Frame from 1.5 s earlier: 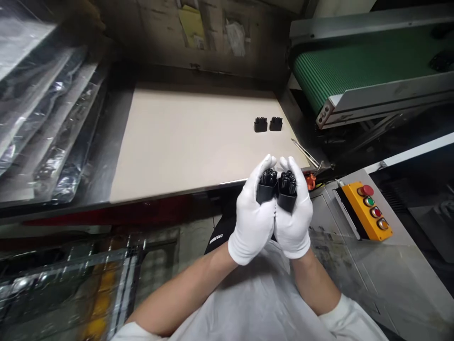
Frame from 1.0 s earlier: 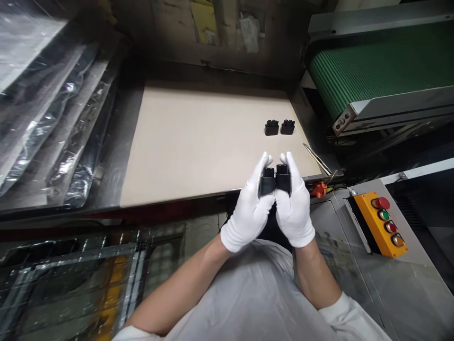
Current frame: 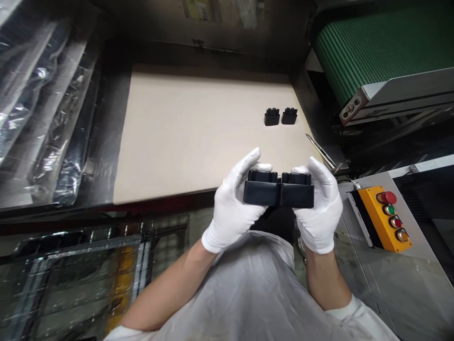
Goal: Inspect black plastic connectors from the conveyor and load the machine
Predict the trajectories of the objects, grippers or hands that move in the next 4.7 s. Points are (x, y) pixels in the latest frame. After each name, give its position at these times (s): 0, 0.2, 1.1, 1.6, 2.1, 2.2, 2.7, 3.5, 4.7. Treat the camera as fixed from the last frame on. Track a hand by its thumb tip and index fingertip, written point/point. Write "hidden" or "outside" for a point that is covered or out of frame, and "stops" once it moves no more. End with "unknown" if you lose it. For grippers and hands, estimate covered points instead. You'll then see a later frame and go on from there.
black plastic connector: (261, 189) (260, 188) (227, 182) (230, 196) (226, 193) (227, 195) (238, 201) (223, 199) (223, 192)
black plastic connector: (297, 190) (295, 189) (240, 263) (251, 226) (273, 216) (270, 212) (260, 204) (260, 205) (285, 200)
left hand: (284, 197)/(261, 151) (283, 198)/(259, 150) (249, 190)/(226, 144) (252, 192)/(232, 154) (243, 192)/(241, 162) (243, 192)/(240, 168) (246, 201)/(242, 184) (245, 206)/(252, 195) (239, 196)/(240, 187)
right hand: (281, 194)/(307, 160) (281, 196)/(306, 160) (247, 255)/(197, 229) (260, 225)/(233, 179) (270, 216)/(275, 184) (264, 205)/(273, 182) (260, 208)/(261, 186) (270, 185)/(256, 202) (268, 200)/(277, 190)

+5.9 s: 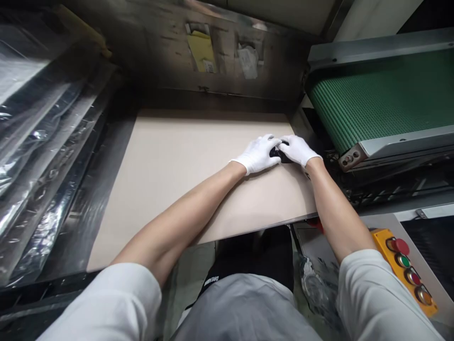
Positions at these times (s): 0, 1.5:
black plastic connector: (275, 152) (274, 204)
black plastic connector: (284, 152) (297, 202)
left hand: (279, 159)/(281, 143) (216, 238)/(216, 225)

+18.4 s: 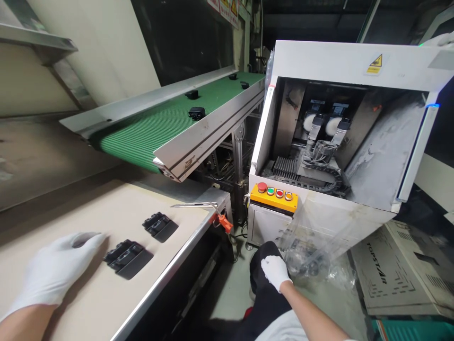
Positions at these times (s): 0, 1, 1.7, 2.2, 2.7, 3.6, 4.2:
black plastic connector: (317, 121) (317, 121) (317, 121) (316, 119) (317, 117) (302, 116) hidden
black plastic connector: (344, 125) (344, 125) (344, 125) (342, 124) (342, 121) (341, 135) (98, 300)
right hand: (265, 260)/(266, 271) (261, 265)/(262, 273) (327, 246)/(322, 239) (329, 130)/(330, 128) (329, 128)/(331, 128) (325, 148)/(326, 145) outside/(51, 329)

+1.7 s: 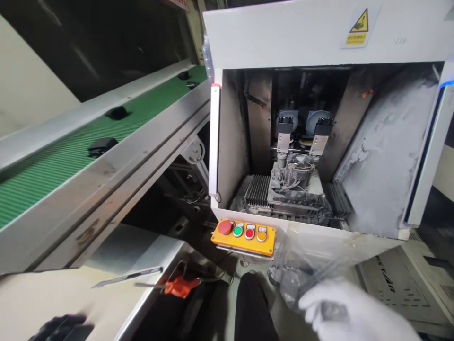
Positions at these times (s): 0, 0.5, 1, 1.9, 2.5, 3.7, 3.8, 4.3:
black plastic connector: outside outside outside outside outside outside outside (208, 182)
black plastic connector: (73, 332) (73, 332) (73, 332) (73, 332) (73, 332) outside outside hidden
black plastic connector: (286, 124) (287, 123) (287, 120) (248, 135) hidden hidden hidden hidden
black plastic connector: (323, 127) (324, 124) (323, 121) (316, 159) hidden hidden hidden hidden
right hand: (316, 316)/(310, 301) (309, 133)/(311, 129) (308, 131)/(311, 129) (297, 177)/(298, 170) unknown

